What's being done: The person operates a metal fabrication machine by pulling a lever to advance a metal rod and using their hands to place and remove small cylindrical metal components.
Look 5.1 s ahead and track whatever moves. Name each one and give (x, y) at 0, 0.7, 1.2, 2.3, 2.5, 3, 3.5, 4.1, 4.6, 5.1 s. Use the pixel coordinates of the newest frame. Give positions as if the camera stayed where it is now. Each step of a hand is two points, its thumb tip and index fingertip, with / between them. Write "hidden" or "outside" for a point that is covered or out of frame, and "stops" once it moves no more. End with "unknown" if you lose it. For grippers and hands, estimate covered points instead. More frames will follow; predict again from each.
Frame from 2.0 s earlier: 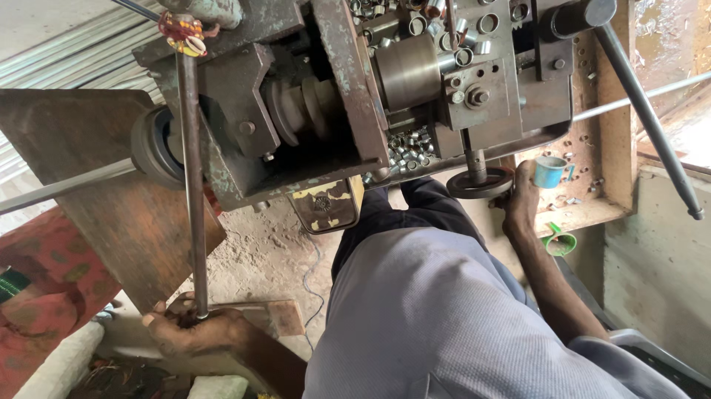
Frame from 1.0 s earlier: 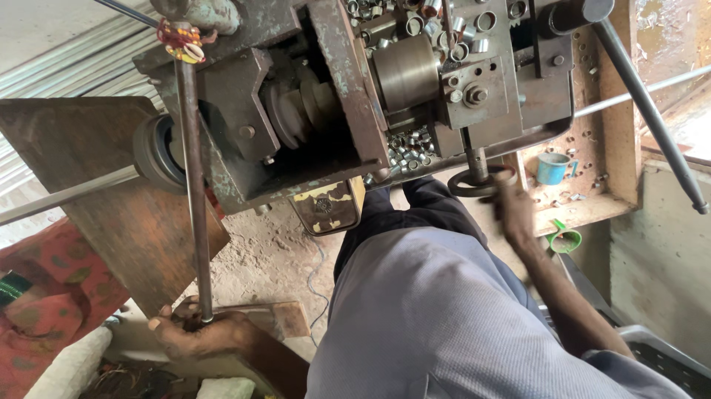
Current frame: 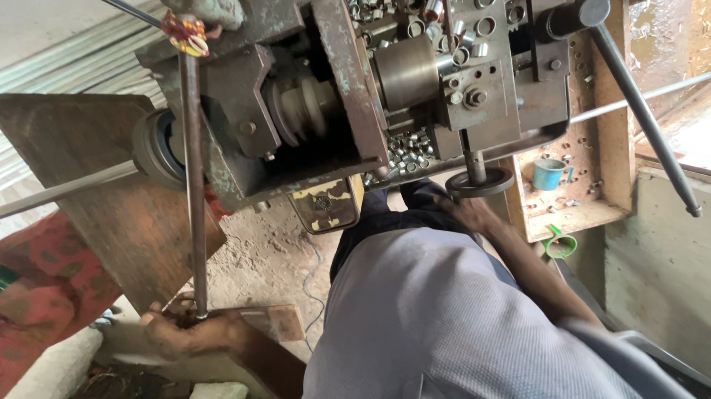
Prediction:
left hand: (221, 310)/(157, 313) (146, 323)/(168, 299) (146, 322)/(170, 298) (192, 318)/(158, 324) (146, 324)/(167, 299) (188, 312)/(156, 319) (144, 321)/(165, 299) (171, 303)/(163, 304) (176, 307)/(154, 307) (171, 306)/(151, 309)
right hand: (453, 199)/(442, 192) (525, 166)/(495, 173) (533, 162)/(495, 176) (467, 190)/(472, 182) (475, 216)/(466, 223) (502, 181)/(485, 191) (533, 167)/(500, 183) (531, 171)/(504, 181) (495, 201)/(487, 202) (465, 186)/(466, 179)

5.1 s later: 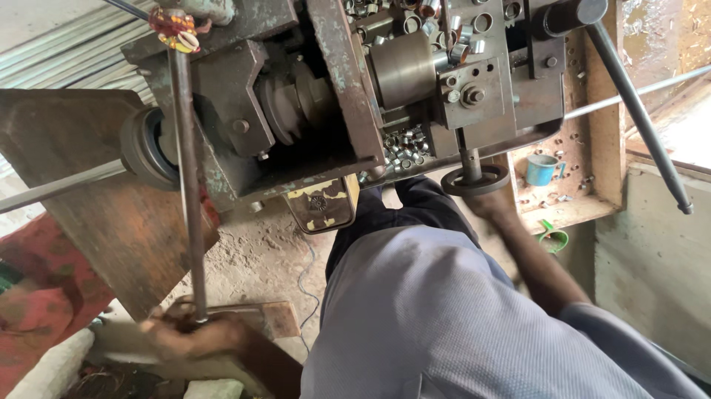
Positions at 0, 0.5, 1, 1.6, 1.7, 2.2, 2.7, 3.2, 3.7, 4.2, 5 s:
left hand: (164, 305)/(144, 309) (137, 319)/(159, 302) (180, 301)/(159, 316) (183, 312)/(158, 314) (162, 317)/(163, 298) (192, 309)/(163, 318) (194, 305)/(167, 318) (174, 299)/(144, 323) (154, 322)/(157, 308) (145, 321)/(165, 299) (172, 306)/(148, 317)
right hand: (461, 181)/(462, 174) (452, 202)/(457, 216) (534, 159)/(500, 172) (534, 155)/(504, 169) (534, 152)/(501, 174) (493, 177)/(488, 174) (470, 181)/(474, 175) (460, 189)/(457, 186) (536, 163)/(501, 172) (536, 161)/(496, 173) (464, 212)/(466, 222)

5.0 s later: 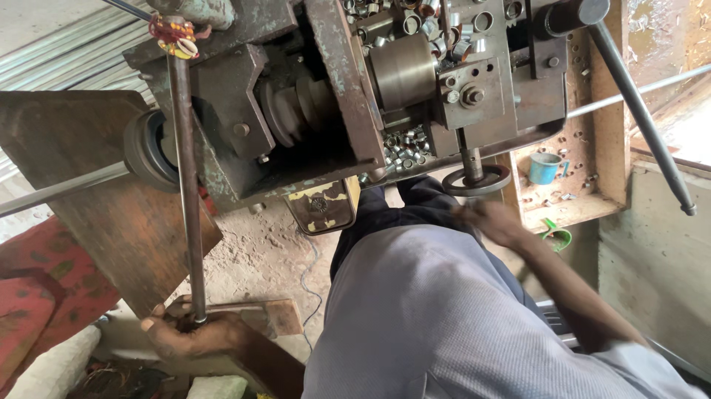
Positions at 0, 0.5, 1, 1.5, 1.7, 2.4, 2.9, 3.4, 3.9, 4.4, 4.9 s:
left hand: (174, 308)/(150, 319) (167, 309)/(155, 307) (140, 328)/(162, 303) (180, 319)/(156, 320) (173, 315)/(145, 317) (145, 325)/(165, 298) (193, 310)/(168, 322) (144, 322)/(166, 299) (167, 312)/(142, 319) (141, 326)/(162, 303) (172, 315)/(143, 317)
right hand: (464, 213)/(467, 223) (447, 202)/(457, 203) (479, 189)/(471, 205) (533, 162)/(498, 180) (534, 160)/(498, 173) (497, 177)/(488, 179) (473, 183)/(474, 176) (461, 189)/(461, 191) (530, 166)/(497, 178) (530, 165)/(499, 177) (462, 187)/(464, 182)

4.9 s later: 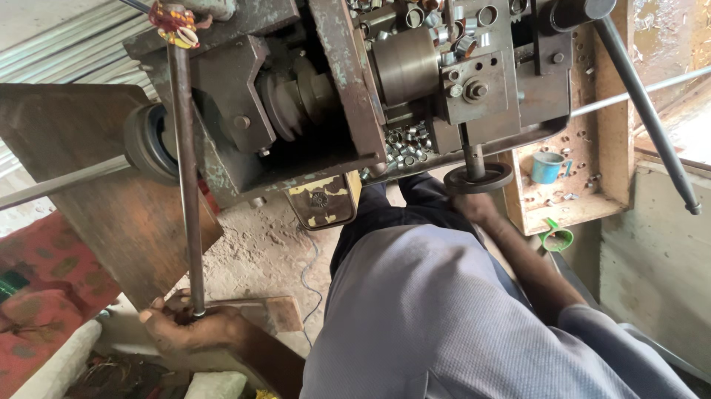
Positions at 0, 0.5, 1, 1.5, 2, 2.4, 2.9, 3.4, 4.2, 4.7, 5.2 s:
left hand: (172, 311)/(144, 313) (197, 309)/(173, 322) (162, 305)/(159, 302) (167, 300)/(165, 303) (154, 314)/(169, 299) (156, 317)/(170, 299) (179, 305)/(154, 314) (178, 296)/(166, 307) (149, 319)/(164, 298) (142, 324)/(164, 299) (169, 305)/(148, 313)
right hand: (465, 184)/(466, 180) (468, 183)/(472, 182) (492, 185)/(484, 177) (533, 165)/(498, 172) (537, 160)/(499, 174) (492, 182)/(481, 206) (472, 211)/(464, 216) (456, 202)/(456, 206) (539, 162)/(502, 170) (536, 156)/(498, 171) (442, 189)/(445, 195)

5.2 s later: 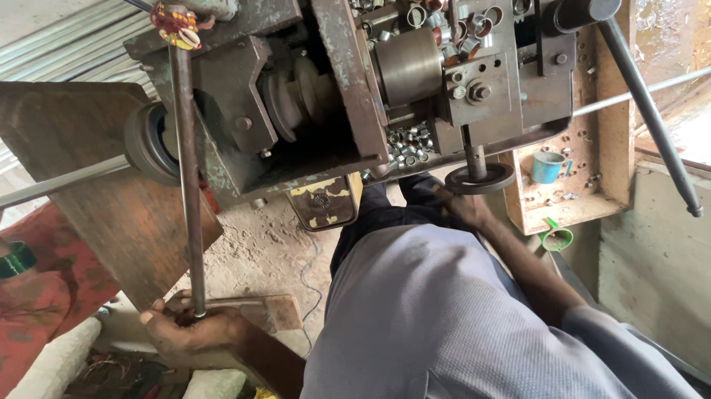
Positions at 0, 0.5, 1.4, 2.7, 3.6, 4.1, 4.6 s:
left hand: (170, 304)/(149, 313) (183, 302)/(154, 320) (170, 302)/(151, 312) (140, 323)/(160, 299) (139, 325)/(161, 303) (163, 310)/(140, 323) (143, 327)/(166, 301)
right hand: (443, 188)/(446, 195) (471, 187)/(467, 189) (505, 174)/(484, 185) (496, 188)/(491, 190) (494, 183)/(487, 173) (531, 165)/(498, 172) (536, 162)/(498, 175)

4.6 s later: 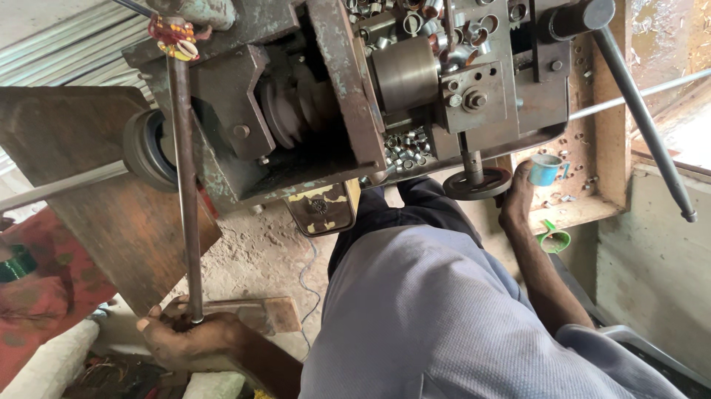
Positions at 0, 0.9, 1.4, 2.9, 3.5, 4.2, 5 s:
left hand: (141, 328)/(164, 302) (139, 324)/(159, 302) (168, 311)/(142, 324) (149, 322)/(165, 301) (197, 310)/(165, 329) (142, 322)/(162, 300) (136, 323)/(163, 301)
right hand: (532, 165)/(495, 178) (443, 198)/(448, 210) (484, 202)/(480, 202) (463, 198)/(467, 204) (469, 184)/(467, 182) (446, 205)/(452, 216) (533, 164)/(495, 176)

